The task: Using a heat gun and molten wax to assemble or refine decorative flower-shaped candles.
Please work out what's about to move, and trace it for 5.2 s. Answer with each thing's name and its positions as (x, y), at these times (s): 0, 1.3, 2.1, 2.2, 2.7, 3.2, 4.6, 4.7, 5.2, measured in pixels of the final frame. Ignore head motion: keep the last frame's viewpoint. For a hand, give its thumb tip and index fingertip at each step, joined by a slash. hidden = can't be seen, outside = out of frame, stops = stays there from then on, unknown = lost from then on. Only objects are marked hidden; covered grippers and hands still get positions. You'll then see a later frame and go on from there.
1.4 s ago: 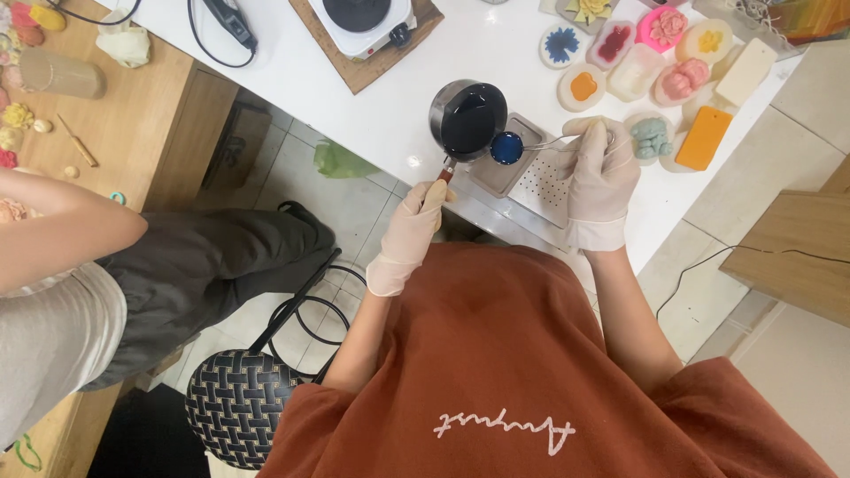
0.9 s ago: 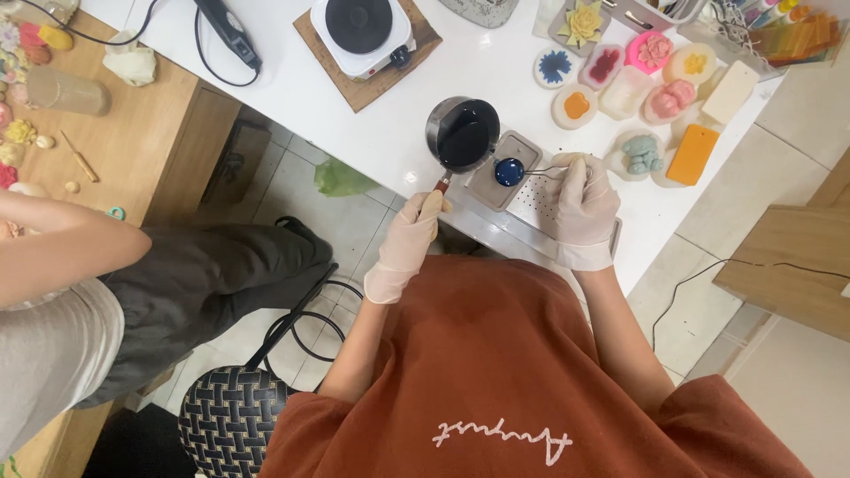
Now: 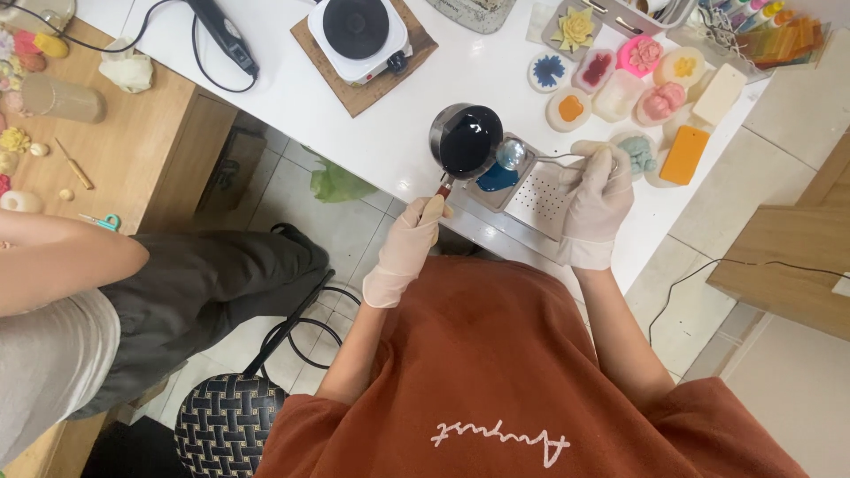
small steel saucepan with wooden handle: (466, 141) (476, 140) (431, 125) (432, 124) (431, 121) (440, 126) (466, 125) (467, 124) (461, 128)
metal measuring spoon with wire handle: (525, 157) (477, 138) stops
yellow-handled craft tool with white tip: hidden (605, 211) (526, 142) (525, 144) (523, 150) (512, 151) (521, 184) (518, 185) (516, 194)
left hand: (440, 201)/(450, 216) (443, 201)/(462, 224) (402, 192)/(423, 214) (404, 192)/(426, 214) (404, 189)/(426, 210) (413, 190)/(435, 215) (435, 190)/(459, 213) stops
right hand: (604, 151)/(582, 150) (592, 228)/(608, 223) (543, 151)/(546, 144) (541, 152)/(546, 146) (543, 157)/(546, 151) (537, 171)/(536, 154) (547, 191)/(541, 192) (541, 196)/(540, 190) (537, 206)/(542, 205)

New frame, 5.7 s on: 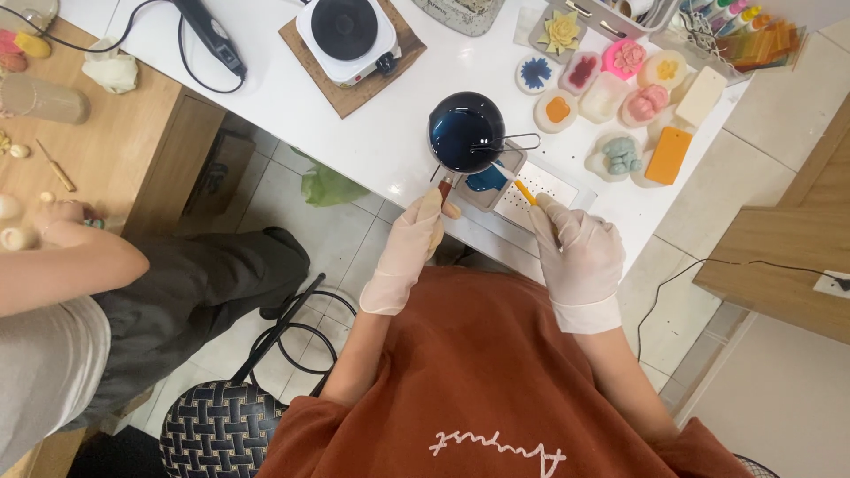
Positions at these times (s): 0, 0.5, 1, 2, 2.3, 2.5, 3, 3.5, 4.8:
small steel saucepan with wooden handle: (466, 133) (458, 132) (459, 139) (437, 131) (437, 130) (441, 132) (446, 134) stops
metal measuring spoon with wire handle: (495, 146) (495, 146) (495, 146) (456, 149) (447, 157) (447, 152) (466, 133) (473, 135) (489, 159)
yellow-handled craft tool with white tip: (525, 193) (664, 223) (626, 215) (522, 226) stops
right hand: (536, 212)/(541, 202) (663, 235)/(648, 241) (610, 233)/(625, 226) (490, 158)/(481, 148) (485, 174)/(479, 165) (496, 165)/(484, 156) (502, 133)/(492, 126) (525, 112)/(507, 119) (550, 135)/(533, 142)

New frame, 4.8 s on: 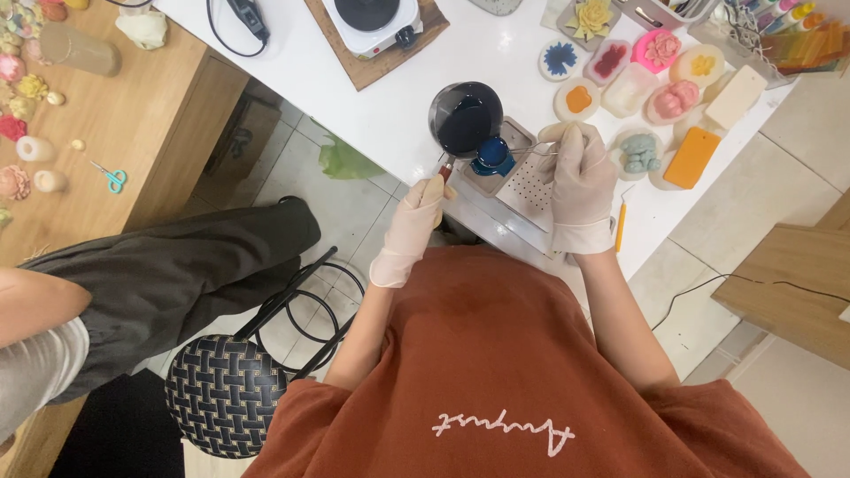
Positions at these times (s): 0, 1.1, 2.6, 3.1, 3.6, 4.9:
metal measuring spoon with wire handle: (506, 150) (509, 163) (485, 129) (493, 146) (500, 168) (473, 128)
right hand: (570, 130)/(552, 136) (530, 191)/(523, 180) (544, 113)/(526, 117) (558, 129)/(539, 135) (549, 163)/(536, 165) (504, 133)/(495, 129)

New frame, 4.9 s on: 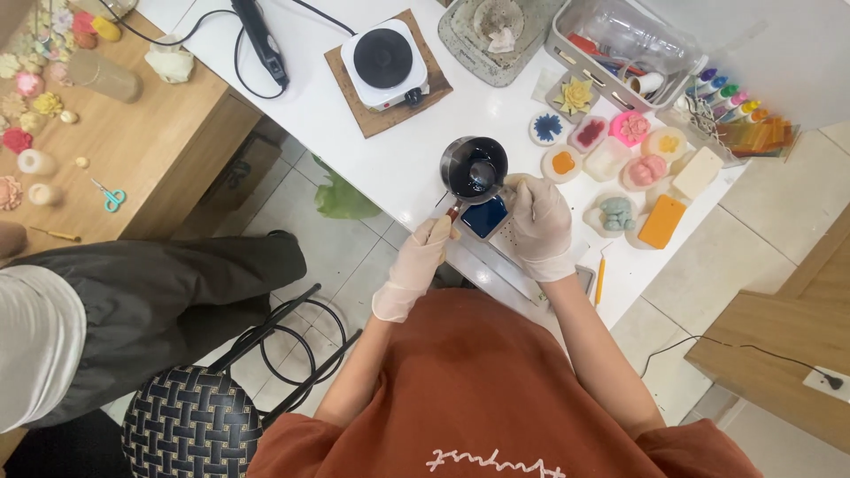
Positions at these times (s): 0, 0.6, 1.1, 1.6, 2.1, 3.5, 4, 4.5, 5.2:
metal measuring spoon with wire handle: (491, 178) (489, 181) (506, 192) (520, 211) (520, 208) (501, 175) (508, 176) (519, 205) (531, 202)
right hand: (520, 185)/(512, 181) (540, 169)/(523, 175) (567, 183)/(551, 187) (573, 209)/(555, 212) (540, 235)/(532, 221) (547, 168)/(531, 171) (567, 168)/(552, 172) (579, 201)/(564, 204) (547, 233)/(540, 220)

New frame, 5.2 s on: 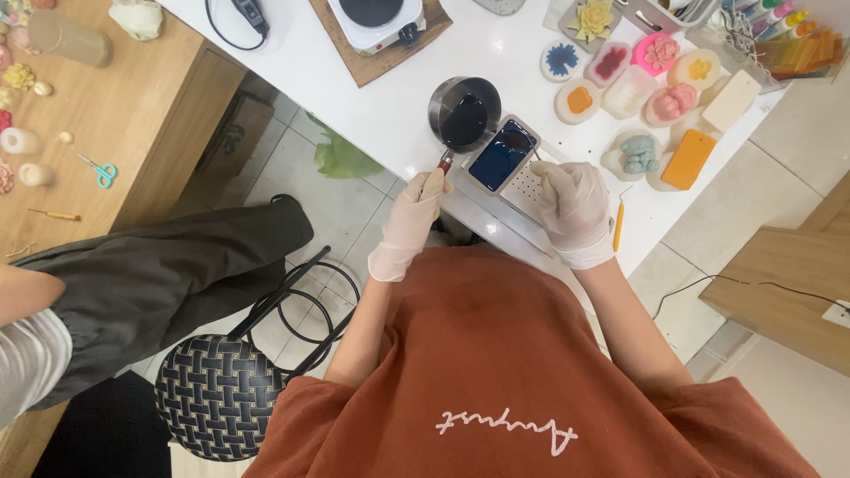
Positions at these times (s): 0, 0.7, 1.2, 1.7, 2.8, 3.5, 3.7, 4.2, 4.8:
metal measuring spoon with wire handle: (526, 149) (494, 125) (491, 128) (496, 127) (516, 141) (486, 120) (484, 130) (488, 127) (509, 150)
right hand: (546, 180)/(538, 167) (526, 126)/(517, 120) (549, 108)/(530, 114) (560, 111)/(545, 115) (542, 177)/(533, 160) (516, 122)/(505, 116) (528, 112)/(515, 114) (541, 109)/(524, 114) (572, 134)/(556, 138)

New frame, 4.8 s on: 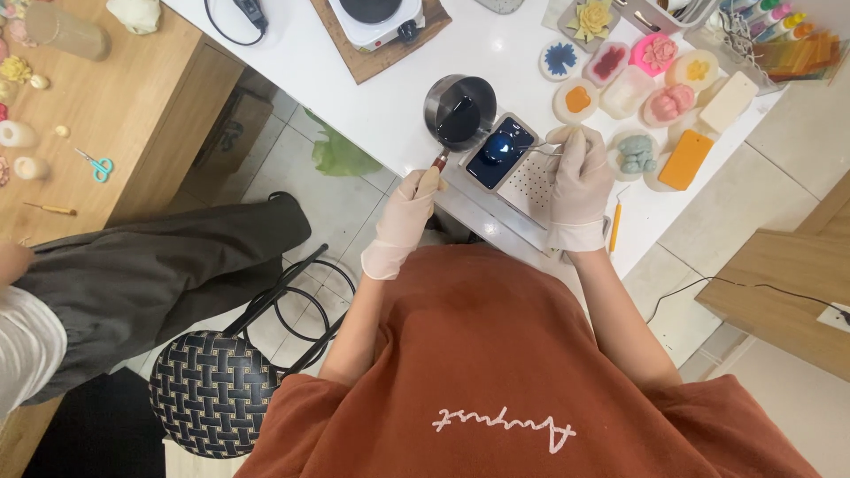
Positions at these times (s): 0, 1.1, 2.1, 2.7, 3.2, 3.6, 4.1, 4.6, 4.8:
metal measuring spoon with wire handle: (511, 149) (513, 135) (487, 123) (507, 152) (510, 155) (507, 156) (499, 119) (486, 128) (485, 127)
right hand: (576, 134)/(559, 138) (569, 141)/(554, 140) (543, 108)/(526, 113) (570, 140)/(555, 144) (542, 162)/(535, 161) (525, 179)/(517, 172) (558, 120)/(540, 119) (535, 110)/(521, 113) (540, 107)/(524, 114)

